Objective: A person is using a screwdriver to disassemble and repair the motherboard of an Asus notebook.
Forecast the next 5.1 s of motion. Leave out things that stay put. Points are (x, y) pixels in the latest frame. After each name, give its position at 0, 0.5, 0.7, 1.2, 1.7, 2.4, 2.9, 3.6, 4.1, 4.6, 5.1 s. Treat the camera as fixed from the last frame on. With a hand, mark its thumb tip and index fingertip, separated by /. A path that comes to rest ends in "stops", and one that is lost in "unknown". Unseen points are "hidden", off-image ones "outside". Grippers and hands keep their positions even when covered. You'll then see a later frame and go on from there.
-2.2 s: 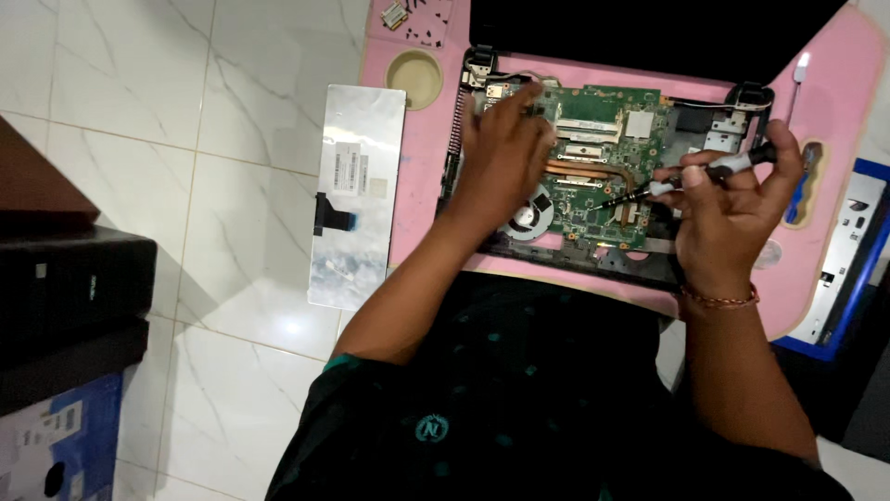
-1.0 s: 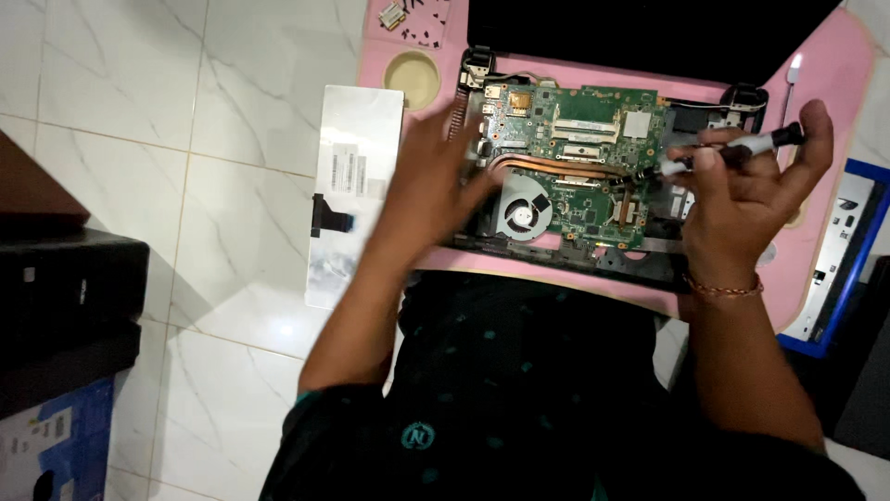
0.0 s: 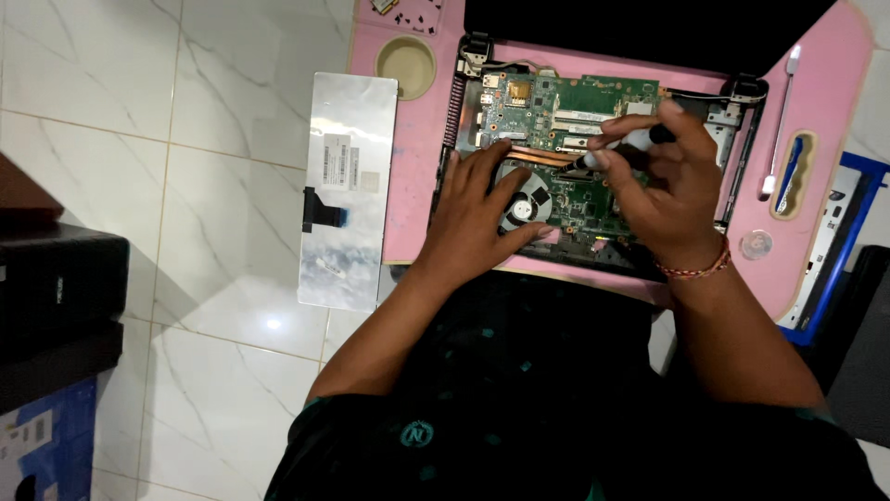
black and white screwdriver: (615, 153) (592, 167) (586, 170) (586, 168) (584, 170) (591, 159) (588, 157) (595, 156) (599, 154) (596, 151) (606, 152)
left hand: (547, 229)/(530, 171) (550, 227)/(530, 170) (548, 228)/(530, 172) (549, 225)/(532, 170) (565, 228)/(551, 174) (574, 219)/(562, 166) (573, 217)/(562, 167) (576, 218)/(564, 166) (568, 198)/(559, 173) (563, 178)/(554, 170) (565, 179)/(555, 174)
right hand: (606, 152)/(664, 104) (568, 176)/(578, 147) (570, 178)/(576, 151) (573, 179)/(583, 148) (564, 172)/(568, 156) (581, 168)/(569, 140) (582, 161)/(572, 132) (581, 163)/(576, 139) (590, 159)/(578, 123) (579, 162)/(583, 116) (583, 164)/(590, 118)

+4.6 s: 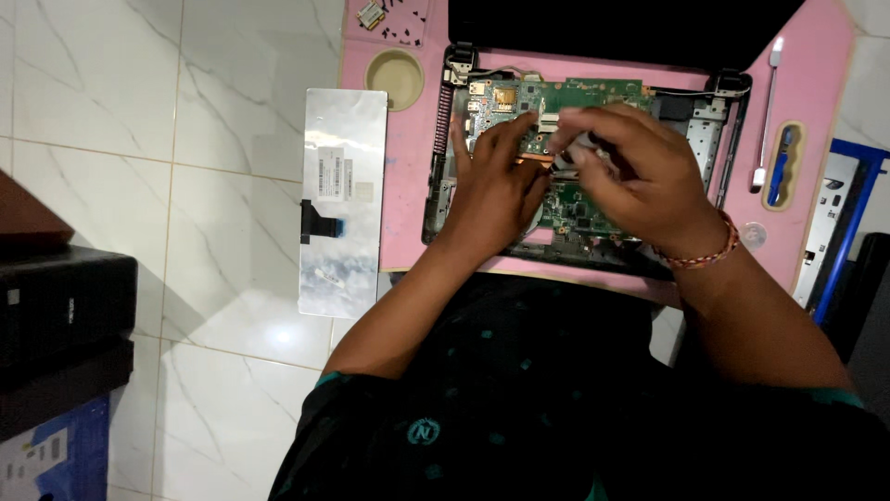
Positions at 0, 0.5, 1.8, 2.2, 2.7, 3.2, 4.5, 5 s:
black and white screwdriver: (576, 150) (584, 150) (575, 160) (588, 151) (617, 139) (667, 178) (654, 181) (657, 185)
left hand: (549, 178)/(541, 171) (552, 180)/(543, 175) (550, 178)/(541, 179) (551, 177)/(539, 178) (552, 179)/(540, 176) (546, 175)/(540, 176) (387, 29)/(397, 32) (432, 99)/(429, 41)
right hand: (560, 162)/(560, 117) (564, 163)/(566, 119) (575, 168)/(570, 119) (560, 169)/(570, 121) (602, 155)/(643, 80) (675, 163)/(734, 107) (661, 168)/(712, 109) (666, 165)/(719, 108)

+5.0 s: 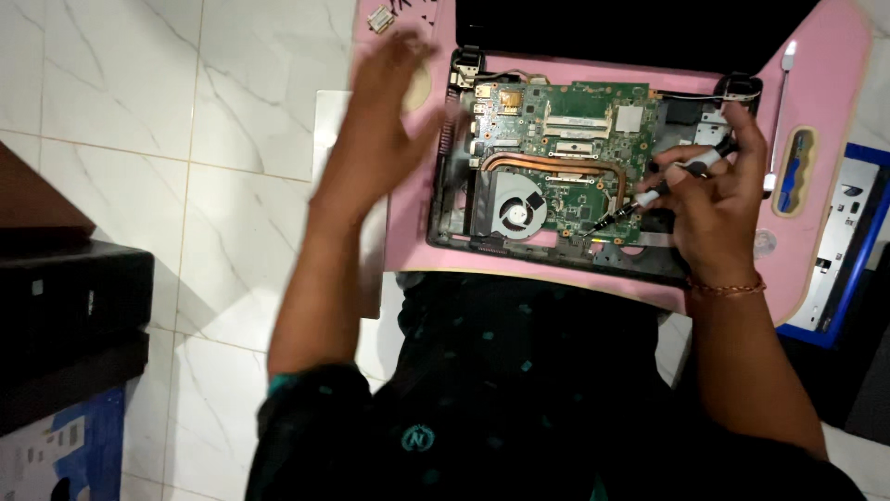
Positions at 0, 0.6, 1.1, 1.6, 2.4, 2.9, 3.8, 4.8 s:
black and white screwdriver: (662, 188) (705, 182) (698, 194) (691, 191) (701, 190) (694, 189) (698, 187) (728, 155)
cooling fan with copper heat pipe: (531, 193) (531, 193) (549, 189) (550, 187) (561, 213) (491, 111) (505, 248) (536, 265)
left hand: (436, 100)/(433, 44) (549, 187)/(544, 146) (541, 169)/(540, 152) (544, 171)/(534, 155) (548, 219)/(532, 203) (482, 157)/(460, 134) (499, 277)/(518, 271) (579, 232)/(580, 215)
right hand: (671, 168)/(726, 110) (701, 167)/(751, 104) (675, 172)/(724, 104) (660, 178)/(692, 113) (666, 175)/(694, 112) (670, 170)/(694, 113) (678, 171)/(713, 110) (717, 154)/(779, 113)

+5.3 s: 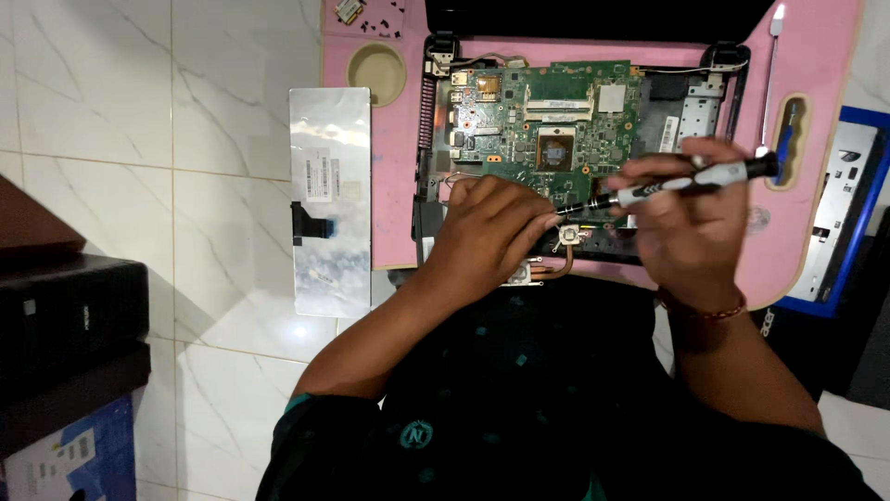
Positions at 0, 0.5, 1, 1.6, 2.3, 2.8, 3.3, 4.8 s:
black and white screwdriver: (665, 188) (797, 150) (778, 189) (748, 202) (732, 165) stops
cooling fan with copper heat pipe: (515, 267) (494, 246) stops
metal spudger: (770, 84) (770, 84) (770, 84) (770, 84) (779, 80) (795, 63) (653, 62) (621, 105)
left hand: (554, 222)/(554, 214) (484, 201)/(485, 179) (437, 180)/(426, 158) (445, 182)/(435, 160) (451, 189)/(445, 169) (515, 206)/(513, 171) (545, 181)/(543, 129) (542, 174)/(539, 131)
right hand: (658, 184)/(691, 141) (758, 155)/(782, 148) (732, 219)/(769, 236) (723, 225)/(745, 228) (773, 135)/(778, 154) (780, 104)/(792, 94) (604, 109)/(616, 96) (580, 132)/(572, 120)

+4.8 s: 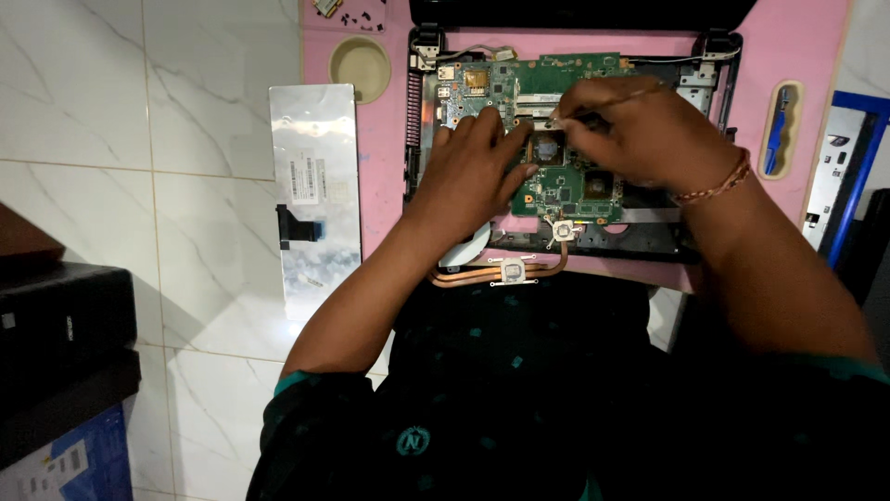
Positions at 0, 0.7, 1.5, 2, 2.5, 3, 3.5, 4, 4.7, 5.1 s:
metal spudger: (609, 102) (647, 82) (586, 215) (643, 162) (635, 133) (620, 128) (602, 133) (597, 257) (593, 277) (607, 268)
left hand: (530, 170)/(526, 126) (530, 167)/(529, 124) (537, 175)/(551, 121) (554, 188)/(564, 166) (528, 174)/(522, 146) (526, 175)/(519, 140) (527, 173)/(516, 147) (527, 175)/(520, 142) (535, 183)/(534, 152) (486, 225)/(482, 206)
right hand: (568, 126)/(560, 114) (575, 110)/(572, 105) (606, 263)/(566, 176) (604, 206)/(583, 173) (572, 129)/(562, 118) (563, 135)/(558, 122) (562, 134)/(552, 125) (583, 141)/(566, 132) (577, 267)/(581, 258) (573, 268)/(581, 259)

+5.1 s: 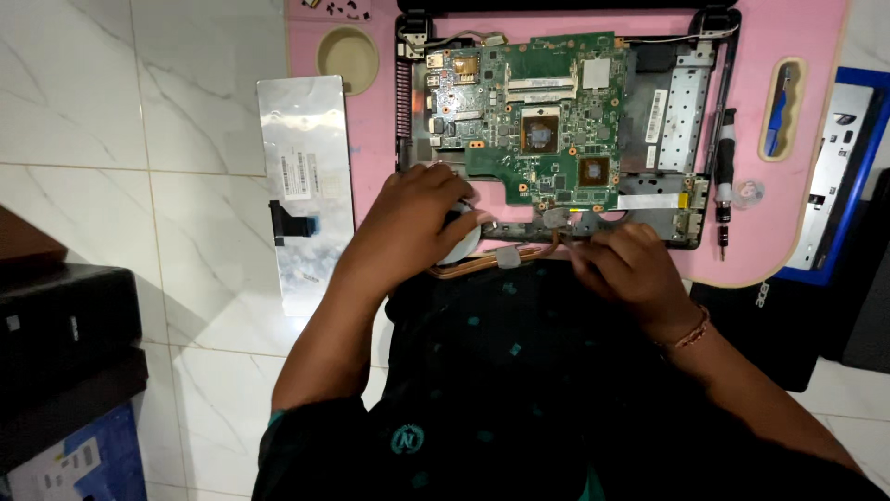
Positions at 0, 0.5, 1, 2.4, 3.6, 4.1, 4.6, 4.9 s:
cooling fan with copper heat pipe: (467, 244) (458, 239) (447, 202) (424, 186) stops
metal spudger: (602, 258) (621, 247) (640, 234) (728, 141) (613, 57) (590, 59) (588, 63) (586, 72)
left hand: (478, 218)/(473, 198) (457, 214)/(459, 205) (426, 170)/(432, 170) (572, 228)/(541, 152) (572, 222)/(541, 152) stops
right hand: (568, 259)/(576, 249) (589, 257)/(596, 256) (612, 223)/(623, 217) (633, 170)/(624, 166) (559, 99)/(560, 94) (553, 99)/(552, 92) (556, 106)/(547, 98) (557, 107)/(547, 100)

